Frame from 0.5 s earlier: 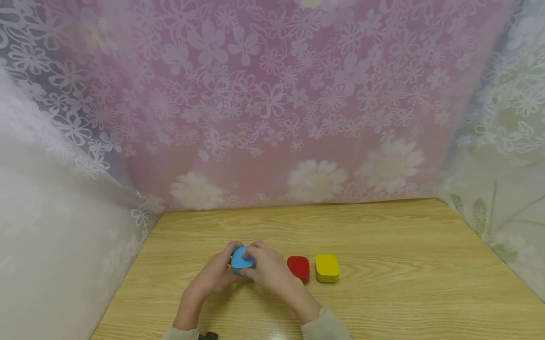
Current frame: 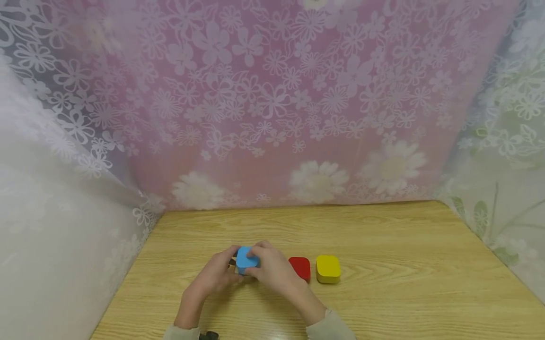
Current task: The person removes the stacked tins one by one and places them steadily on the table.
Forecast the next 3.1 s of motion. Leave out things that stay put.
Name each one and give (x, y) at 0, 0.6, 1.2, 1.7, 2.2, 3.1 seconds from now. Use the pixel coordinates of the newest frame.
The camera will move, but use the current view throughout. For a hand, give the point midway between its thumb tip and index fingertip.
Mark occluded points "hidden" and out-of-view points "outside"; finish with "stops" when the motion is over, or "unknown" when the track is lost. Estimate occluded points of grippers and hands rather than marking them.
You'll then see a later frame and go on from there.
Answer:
blue square tin: (248, 260) (265, 249) (289, 243) (307, 238) (332, 238) (357, 260)
right hand: (252, 264) (269, 252) (292, 248) (311, 244) (336, 242) (360, 260)

